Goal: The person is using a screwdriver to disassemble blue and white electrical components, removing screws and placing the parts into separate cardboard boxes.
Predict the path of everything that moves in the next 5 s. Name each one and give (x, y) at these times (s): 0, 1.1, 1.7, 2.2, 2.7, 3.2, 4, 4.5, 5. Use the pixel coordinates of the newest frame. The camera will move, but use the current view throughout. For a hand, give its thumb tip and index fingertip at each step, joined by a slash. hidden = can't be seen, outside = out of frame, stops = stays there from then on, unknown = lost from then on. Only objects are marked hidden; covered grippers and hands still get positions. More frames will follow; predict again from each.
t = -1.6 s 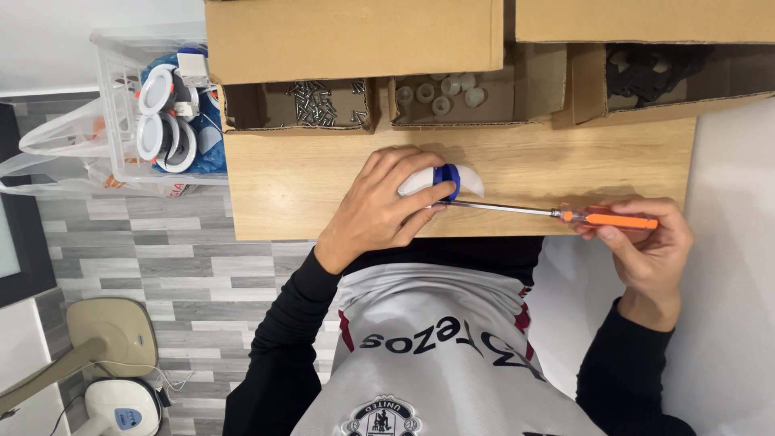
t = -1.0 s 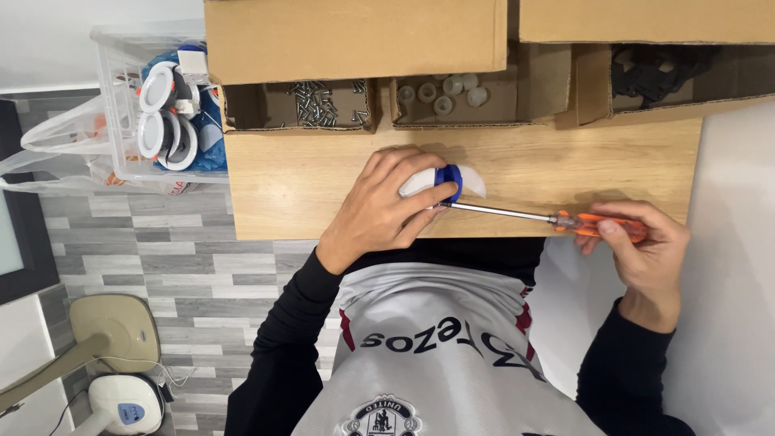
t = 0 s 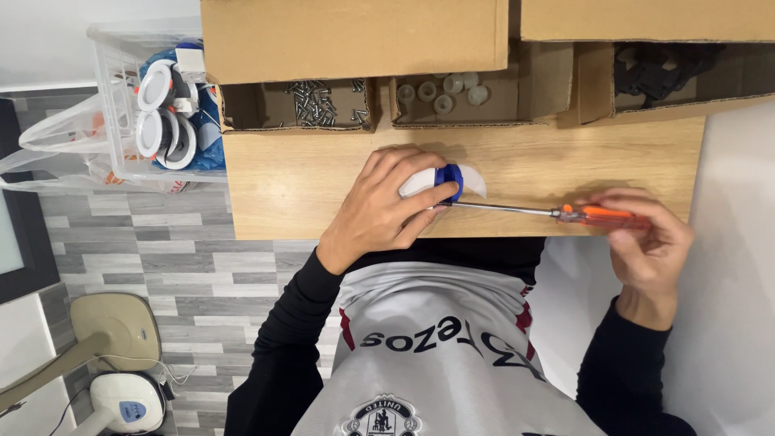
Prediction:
right hand: (606, 228)/(606, 206) (596, 229)/(603, 214) (603, 214)/(604, 205) (602, 223)/(604, 200) (592, 229)/(611, 211) (597, 222)/(606, 208) (599, 226)/(611, 207) (605, 214)/(611, 201) (616, 199)/(611, 193)

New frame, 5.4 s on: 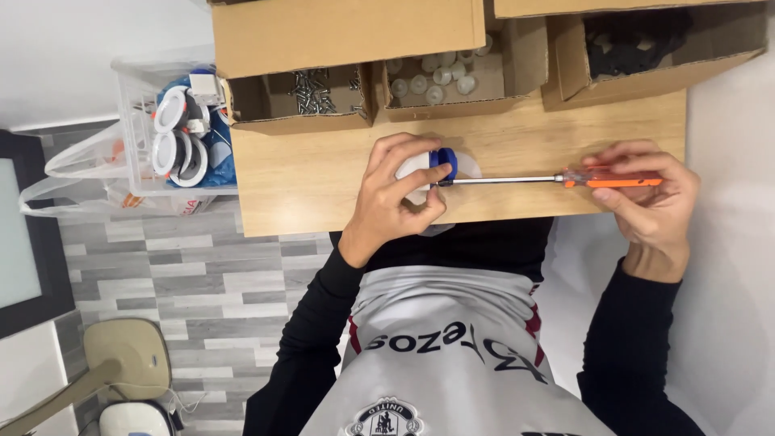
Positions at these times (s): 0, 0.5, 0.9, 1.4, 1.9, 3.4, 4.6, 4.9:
orange-handled screwdriver: (561, 178) (559, 185) (564, 184) (580, 178) (586, 169) (570, 208) (553, 211) (550, 212)
left hand: (432, 184)/(446, 174) (436, 186)/(447, 175) (441, 183)/(448, 175) (438, 180)/(442, 178) (329, 111)/(323, 118) (446, 202)/(440, 179) (441, 202)/(448, 186) (439, 202)/(448, 186)
right hand: (595, 195)/(615, 171) (609, 187)/(612, 181) (608, 197)/(620, 191) (647, 185)/(646, 177) (650, 185)/(646, 176) (646, 206)/(642, 202) (583, 225)/(602, 210) (621, 210)/(594, 197)

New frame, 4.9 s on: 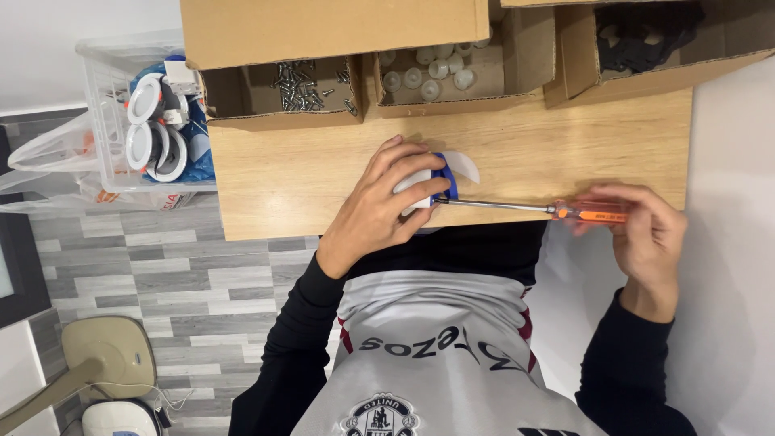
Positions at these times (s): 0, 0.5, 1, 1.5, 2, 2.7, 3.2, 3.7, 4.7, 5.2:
orange-handled screwdriver: (551, 210) (552, 207) (552, 211) (554, 206) (556, 203) (554, 199) (557, 189) (550, 184) (560, 198) (561, 191)
right hand: (626, 209)/(597, 194) (590, 219)/(613, 200) (602, 210)/(605, 197) (606, 205)/(596, 190) (589, 217)/(606, 195) (596, 209)/(600, 186) (598, 207)/(602, 189) (594, 191)/(593, 177) (615, 200)/(611, 175) (603, 201)/(617, 185)

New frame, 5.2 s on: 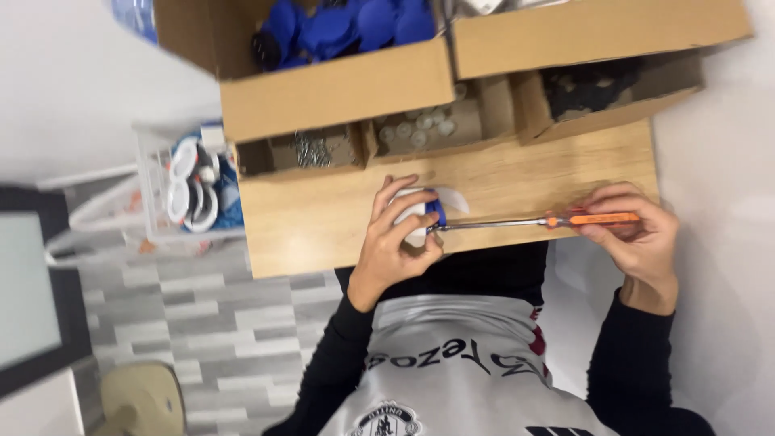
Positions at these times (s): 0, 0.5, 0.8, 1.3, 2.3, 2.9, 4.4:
blue and white electrical socket: (419, 214) (434, 215) (435, 214) (432, 210) (394, 217) (400, 216) (407, 216)
left hand: (431, 232)/(435, 227) (437, 234)/(445, 225) (436, 233)/(446, 224) (437, 231)/(445, 223) (402, 233)/(407, 228) (413, 232)/(412, 229) (422, 231)/(422, 227)
right hand: (581, 228)/(590, 213) (579, 224)/(575, 205) (575, 236)/(575, 215) (574, 220)/(567, 211) (574, 212)/(581, 205) (578, 203)/(580, 200) (588, 227)/(592, 215)

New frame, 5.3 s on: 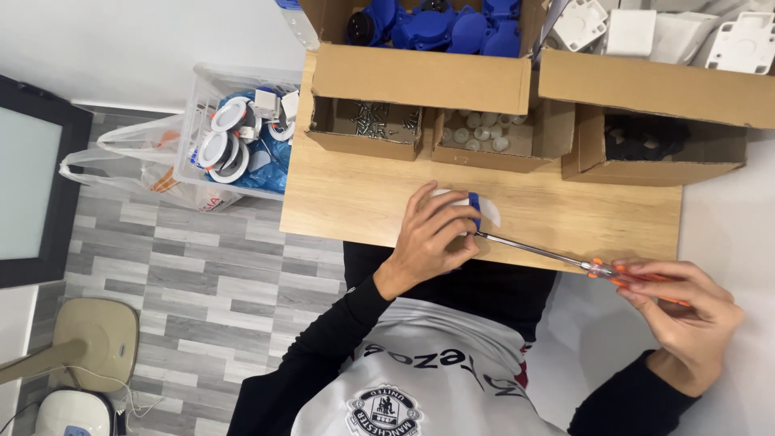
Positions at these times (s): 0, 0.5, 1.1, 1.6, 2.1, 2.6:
orange-handled screwdriver: (586, 265) (591, 258) (594, 225) (566, 208) (555, 205) (554, 205)
left hand: (471, 230)/(471, 232) (472, 230)/(472, 233) (425, 171)/(418, 161) (401, 140)/(385, 139) (480, 246)/(483, 195) (480, 239)/(488, 195)
right hand: (619, 290)/(634, 289) (630, 277)/(643, 265) (625, 240)/(641, 239) (590, 222)/(607, 217) (575, 222)/(587, 214) (573, 220)/(585, 214)

